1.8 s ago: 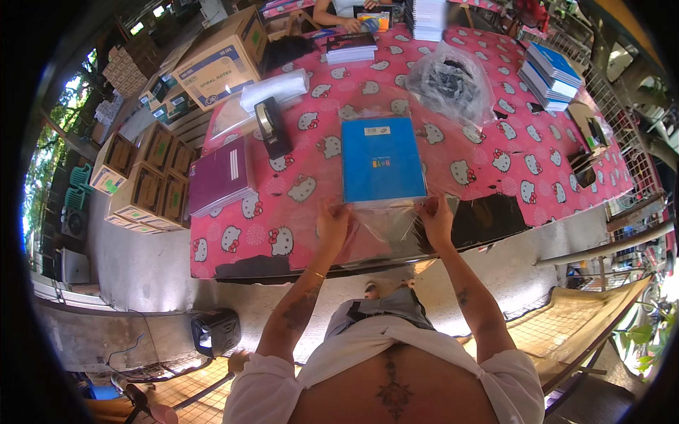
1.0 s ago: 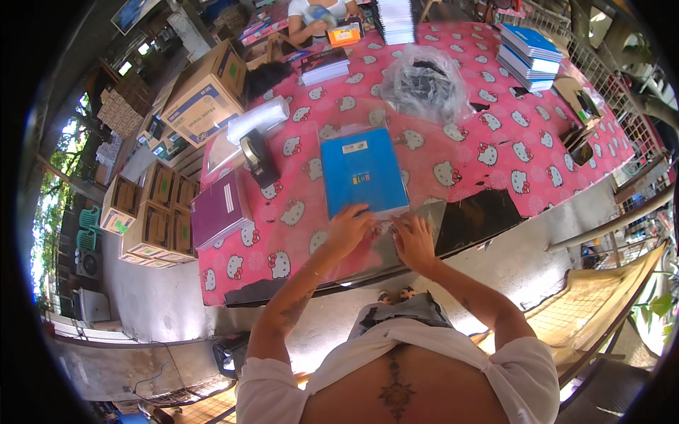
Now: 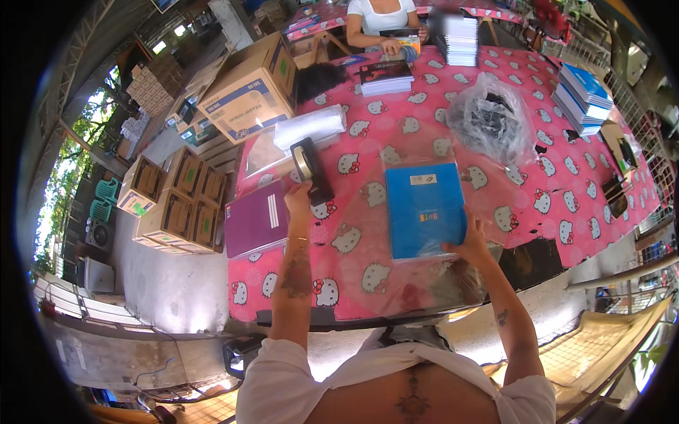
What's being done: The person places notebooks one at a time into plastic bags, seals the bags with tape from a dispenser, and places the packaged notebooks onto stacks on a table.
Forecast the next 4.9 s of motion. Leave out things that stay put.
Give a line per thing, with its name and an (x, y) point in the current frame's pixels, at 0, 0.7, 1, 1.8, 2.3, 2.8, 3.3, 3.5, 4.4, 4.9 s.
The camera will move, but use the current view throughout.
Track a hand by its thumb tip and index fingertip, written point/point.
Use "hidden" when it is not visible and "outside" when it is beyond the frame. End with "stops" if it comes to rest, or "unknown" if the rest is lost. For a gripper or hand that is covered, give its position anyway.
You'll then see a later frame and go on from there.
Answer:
plastic-wrapped bundle of blue and purple notebooks: (426, 210) (424, 208) (426, 212) (362, 224) (412, 210) (402, 223) (405, 225) (415, 228) (423, 223) (426, 215)
left hand: (309, 182)/(310, 186) (431, 240)/(429, 227) (406, 194)/(389, 185) (401, 261)/(362, 251) (390, 228)/(373, 194) (323, 182)/(324, 183) (348, 177)/(354, 161) (370, 171)/(378, 153) (434, 188)/(437, 163) (408, 180)/(410, 156)
right hand: (445, 248)/(469, 206) (443, 251)/(467, 207) (443, 224)/(467, 196) (399, 230)/(403, 189) (449, 211)/(459, 166) (408, 206)/(400, 163) (369, 210)/(374, 172) (399, 209)/(404, 177) (459, 244)/(436, 208) (443, 153)/(429, 120)

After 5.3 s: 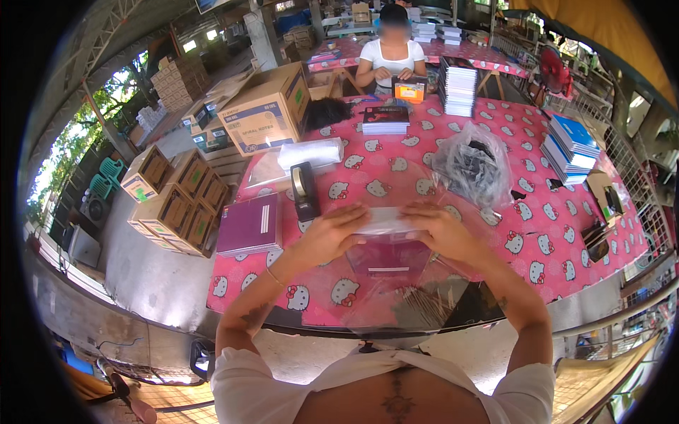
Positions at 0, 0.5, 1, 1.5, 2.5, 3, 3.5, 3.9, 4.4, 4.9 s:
plastic-wrapped bundle of blue and purple notebooks: (387, 242) (386, 237) (394, 235) (386, 234) (363, 230) (233, 216) (241, 218) stops
left hand: (359, 244)/(367, 212) (367, 211)/(368, 192) (307, 200)/(307, 207) (306, 186)/(303, 187) (345, 258)/(334, 236) (225, 235)/(227, 237) (237, 237)/(242, 240) (249, 240)/(238, 247) (383, 245)/(373, 237) (386, 240)/(373, 232)
right hand: (410, 245)/(399, 218) (407, 211)/(405, 195) (412, 206)/(410, 196) (409, 205)/(409, 195) (398, 212)/(403, 191) (387, 288)/(396, 253) (386, 290)/(395, 256) (507, 200)/(515, 193) (598, 152)/(591, 156) (589, 135)/(595, 140)

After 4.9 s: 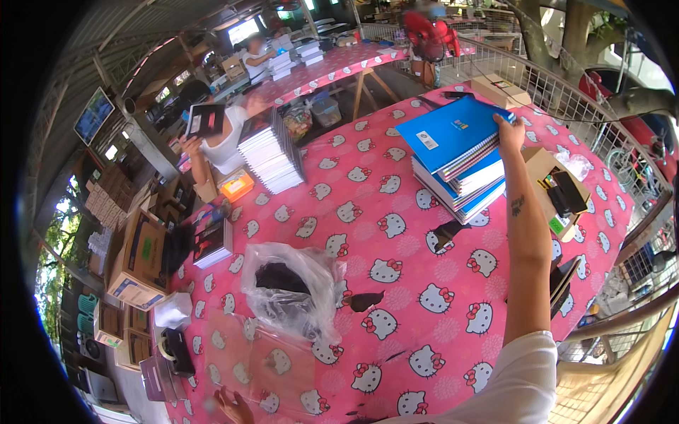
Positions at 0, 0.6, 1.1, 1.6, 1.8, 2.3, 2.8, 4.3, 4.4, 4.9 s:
bundle of blue and purple spiral notebooks: (454, 135) (256, 378) outside outside outside outside (247, 394) stops
clear plastic wrapping sheet: (260, 366) (260, 366) (260, 366) (260, 366) (260, 366) (260, 366) (260, 366) (287, 395) (283, 397) (275, 381)
left hand: (235, 393)/(222, 389) (236, 402)/(210, 369) outside/(224, 416) outside/(224, 414) outside/(185, 419) outside (223, 389)/(231, 380) outside outside (209, 410)/(211, 404)
right hand: (494, 113)/(509, 113) (247, 399)/(213, 351) outside outside outside outside (272, 413)/(279, 407) outside outside outside

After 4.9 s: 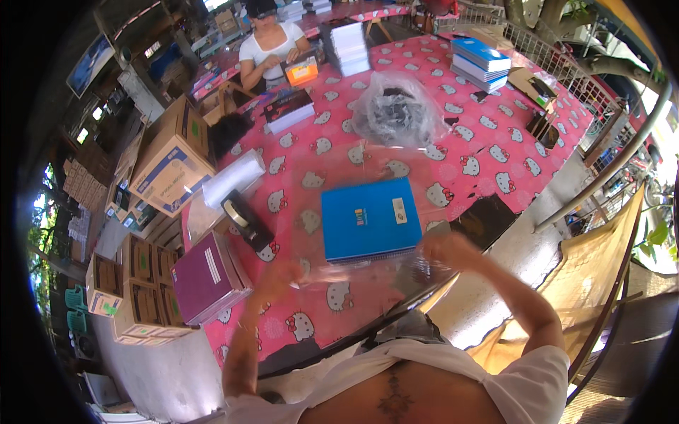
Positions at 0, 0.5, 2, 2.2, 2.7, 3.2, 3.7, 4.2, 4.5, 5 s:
clear plastic wrapping sheet: (369, 228) (377, 182) (372, 211) (366, 215) (352, 223) (367, 213) (381, 207) (377, 216) (372, 211) (373, 236)
left hand: (307, 273)/(307, 268) (336, 165)/(335, 163) (369, 234)/(369, 220) (370, 234)/(370, 218) (247, 233)/(245, 234) (258, 243)/(258, 250) (372, 231)/(356, 240) (373, 245)/(363, 249) (332, 234)/(323, 224) (381, 312)/(356, 284)
right hand: (428, 261)/(423, 248) (372, 276)/(361, 250) (370, 262)/(374, 232) (384, 254)/(381, 222) (392, 259)/(382, 228) (393, 258)/(386, 229) (386, 256)/(383, 229) (372, 189)/(370, 185) (394, 200)/(391, 200) (429, 289)/(420, 250)

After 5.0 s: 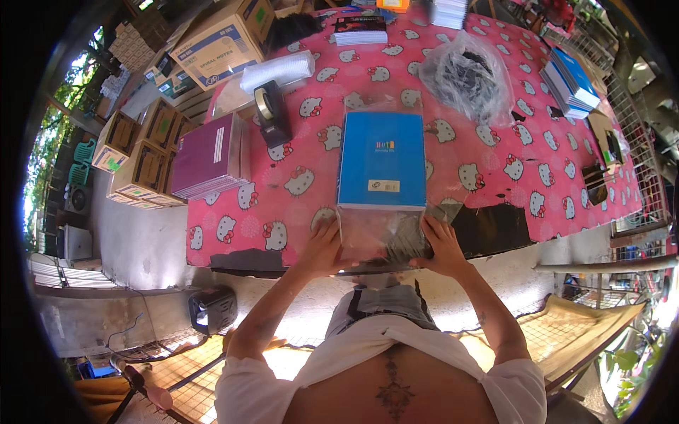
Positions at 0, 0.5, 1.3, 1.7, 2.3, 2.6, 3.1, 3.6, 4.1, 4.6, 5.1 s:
bundle of blue and purple spiral notebooks: (383, 160) (383, 160) (384, 159) (380, 159) (386, 157) (380, 152) (381, 157) (389, 159) (382, 158) (380, 147) (301, 178)
clear plastic wrapping sheet: (383, 178) (383, 177) (384, 176) (382, 171) (385, 160) (380, 152) (381, 153) (390, 156) (384, 154) (381, 128) (296, 165)
left hand: (357, 258)/(347, 219) (361, 250)/(363, 219) (342, 204)/(333, 194) (359, 226)/(363, 215) (382, 202)/(381, 199) (379, 193)/(378, 184) (270, 123)/(271, 126) (316, 155)/(314, 154) (376, 165)/(359, 138) (339, 143)/(334, 113) (346, 210)/(297, 208)
right hand: (413, 260)/(424, 218) (409, 253)/(412, 223) (419, 207)/(426, 197) (408, 227)/(403, 213) (400, 206)/(403, 195) (386, 203)/(390, 188) (391, 202)/(424, 153) (394, 202)/(428, 155) (391, 196)/(424, 150) (427, 151)/(433, 124) (344, 149)/(340, 118)

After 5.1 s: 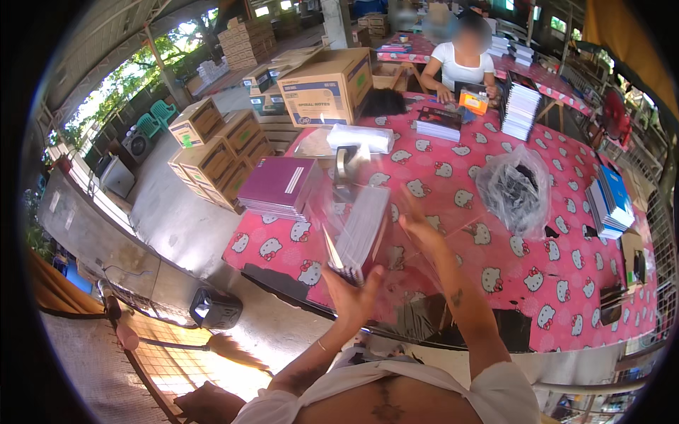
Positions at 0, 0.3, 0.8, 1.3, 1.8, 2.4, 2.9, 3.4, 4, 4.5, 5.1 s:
bundle of blue and purple spiral notebooks: (358, 233) (387, 223) (390, 224) (387, 228) (395, 237) (407, 239) (412, 240) (408, 244) (414, 240) (411, 247) (411, 240)
clear plastic wrapping sheet: (358, 223) (387, 212) (392, 213) (390, 216) (402, 221) (411, 229) (417, 225) (412, 229) (419, 225) (414, 239) (414, 229)
left hand: (382, 271)/(345, 254) (360, 242)/(347, 205) (342, 182)/(342, 186) (350, 184)/(353, 180) (397, 182)/(402, 177) (418, 202)/(423, 196) (402, 189)/(407, 186) (427, 205)/(438, 173) (399, 198)/(412, 186) (389, 238)/(402, 211) (411, 205)/(417, 201)
right hand: (397, 224)/(403, 199) (414, 235)/(428, 206) (393, 215)/(411, 165) (367, 204)/(384, 178) (404, 241)/(411, 232) (427, 275)/(429, 235) (438, 270)/(452, 225) (429, 249)/(428, 218) (437, 182)/(442, 165) (425, 249)/(434, 201) (437, 220)/(441, 198)

